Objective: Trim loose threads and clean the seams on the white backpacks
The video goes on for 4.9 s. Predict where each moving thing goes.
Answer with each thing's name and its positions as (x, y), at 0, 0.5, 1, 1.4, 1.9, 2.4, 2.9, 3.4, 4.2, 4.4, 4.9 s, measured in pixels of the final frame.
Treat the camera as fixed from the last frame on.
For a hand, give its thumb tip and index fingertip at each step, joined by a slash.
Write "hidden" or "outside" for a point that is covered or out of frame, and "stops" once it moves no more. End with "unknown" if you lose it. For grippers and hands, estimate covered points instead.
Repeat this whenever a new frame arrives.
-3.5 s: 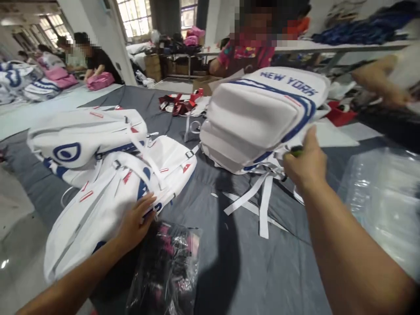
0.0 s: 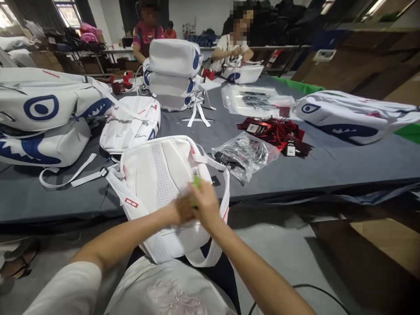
white backpack with padded back and red labels: (167, 197) (165, 193) (170, 188) (169, 187) (166, 187) (163, 186) (162, 188) (163, 185) (162, 182) (163, 178) (162, 175)
green pen-shaped thread trimming tool: (196, 184) (204, 188) (206, 184) (196, 182) (188, 177) (184, 177) (186, 178) (179, 167) (216, 177) (218, 180) (208, 173)
left hand: (196, 211)/(206, 210) (197, 182)/(189, 176) (180, 171)/(181, 165) (180, 169)/(180, 171) (178, 169)/(180, 170) (177, 169)/(179, 172) (178, 155)/(174, 140) (169, 145)/(166, 139) (190, 182)/(185, 175) (190, 181)/(186, 179) (188, 177)/(186, 179)
right hand: (188, 197)/(182, 181) (199, 191)/(199, 179) (199, 187)/(202, 177) (198, 177)/(192, 177) (191, 177)/(187, 177) (191, 175)/(188, 176) (192, 177)/(191, 177) (185, 159)/(185, 166) (202, 174)/(207, 176) (204, 175)/(203, 178) (193, 172)/(196, 177)

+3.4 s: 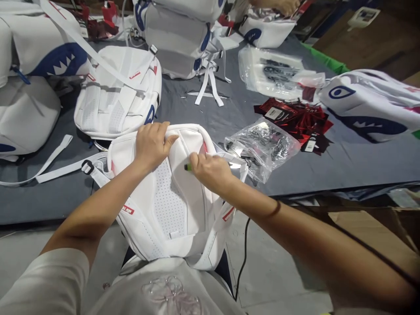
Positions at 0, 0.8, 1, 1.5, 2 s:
white backpack with padded back and red labels: (167, 192) (166, 185) (168, 183) (166, 178) (164, 176)
green pen-shaped thread trimming tool: (188, 167) (241, 188) (244, 192) (231, 182) (208, 163)
left hand: (178, 137)/(171, 126) (202, 186)/(195, 178) (203, 187)/(197, 184) (201, 183)/(198, 185) (198, 183)/(198, 184)
right hand: (198, 158)/(195, 165) (222, 182)/(227, 184) (225, 184)/(221, 185) (210, 179)/(212, 183) (199, 174)/(203, 177)

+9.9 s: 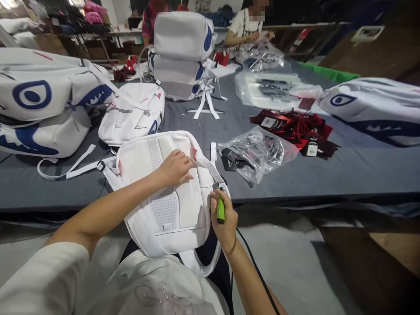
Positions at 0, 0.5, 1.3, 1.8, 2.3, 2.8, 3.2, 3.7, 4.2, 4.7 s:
white backpack with padded back and red labels: (165, 194) (158, 187) (161, 181) (160, 176) (160, 171) (162, 178) (163, 180) (166, 179) (168, 178) (167, 172)
green pen-shaped thread trimming tool: (220, 207) (231, 189) (200, 166) (191, 161) (195, 163) (212, 180) (215, 182) (212, 180) (209, 174) (201, 162)
left hand: (193, 176)/(188, 169) (191, 179)/(186, 180) (185, 180)/(185, 181) (185, 179)/(185, 179) (188, 181)/(186, 178) (188, 183)/(186, 179) (187, 183)/(187, 181) (189, 181)/(187, 177) (188, 181)/(190, 178) (184, 180)/(192, 173)
right hand: (212, 203)/(216, 191) (216, 185)/(213, 185) (189, 171)/(195, 179) (184, 170)/(192, 173) (187, 170)/(195, 175) (200, 181)/(200, 181) (199, 181)/(199, 178) (198, 179)/(198, 178) (194, 174)/(196, 178) (188, 168)/(197, 175)

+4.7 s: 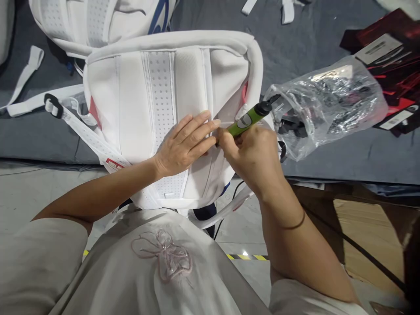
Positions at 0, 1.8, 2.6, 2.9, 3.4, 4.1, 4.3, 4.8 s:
white backpack with padded back and red labels: (171, 121) (181, 233) (198, 209) (202, 200) (203, 193) (200, 185) stops
green pen-shaped thread trimming tool: (246, 121) (255, 284) (204, 222) (216, 194) (212, 138) (212, 139) (213, 138) (231, 177)
left hand: (202, 147)/(219, 138) (196, 237)/(192, 198) (179, 156)/(205, 118) (177, 159)/(218, 119) (182, 143)/(209, 98) (178, 155)/(215, 105) (191, 153)/(229, 108) (191, 144)/(228, 108)
right hand: (216, 128)/(227, 144) (189, 244)/(191, 214) (189, 215)/(186, 205) (202, 188)/(208, 175) (189, 151)/(204, 128) (200, 151)/(205, 126) (199, 151)/(207, 120) (223, 175)/(218, 165)

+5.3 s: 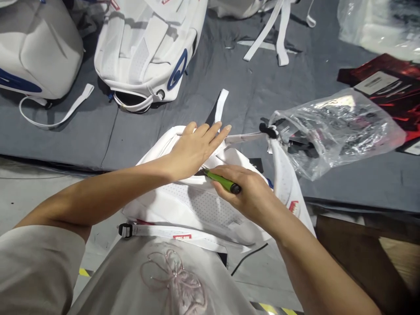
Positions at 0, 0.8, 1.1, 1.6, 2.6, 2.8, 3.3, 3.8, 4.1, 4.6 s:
white backpack with padded back and red labels: (207, 192) (204, 191) (203, 192) (206, 192) (217, 204) (218, 203) (219, 200) (217, 201) stops
green pen-shaped thread trimming tool: (222, 180) (217, 180) (218, 179) (214, 178) (199, 183) (204, 185) (196, 181) (193, 180) stops
left hand: (201, 157)/(233, 128) (207, 160)/(231, 129) (204, 157)/(230, 129) (201, 156)/(226, 130) (176, 166)/(215, 125) (173, 164)/(214, 125) (172, 159)/(212, 124) (176, 161)/(210, 128) (172, 160)/(211, 127) (172, 158)/(211, 125)
right hand: (213, 181)/(206, 178) (211, 180)/(204, 175) (211, 179)/(204, 175) (210, 179)/(206, 178) (192, 183)/(187, 174) (196, 183)/(191, 174) (188, 178)/(183, 169) (185, 177)/(181, 169) stops

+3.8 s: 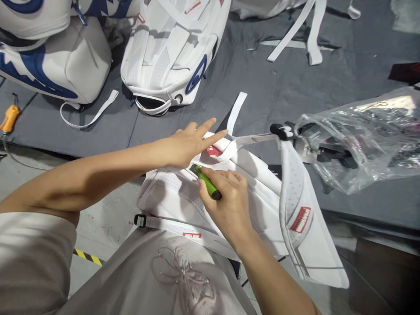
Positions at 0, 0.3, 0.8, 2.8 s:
white backpack with padded back and red labels: (231, 206) (228, 205) (229, 204) (133, 188)
green pen-shaped thread trimming tool: (207, 182) (207, 182) (207, 180) (122, 160)
left hand: (190, 163)/(228, 131) (187, 161)/(228, 130) (187, 159)/(229, 129) (112, 162)/(110, 158)
right hand: (200, 178)/(195, 170) (201, 179)/(196, 170) (201, 179)/(195, 170) (112, 164)/(115, 155)

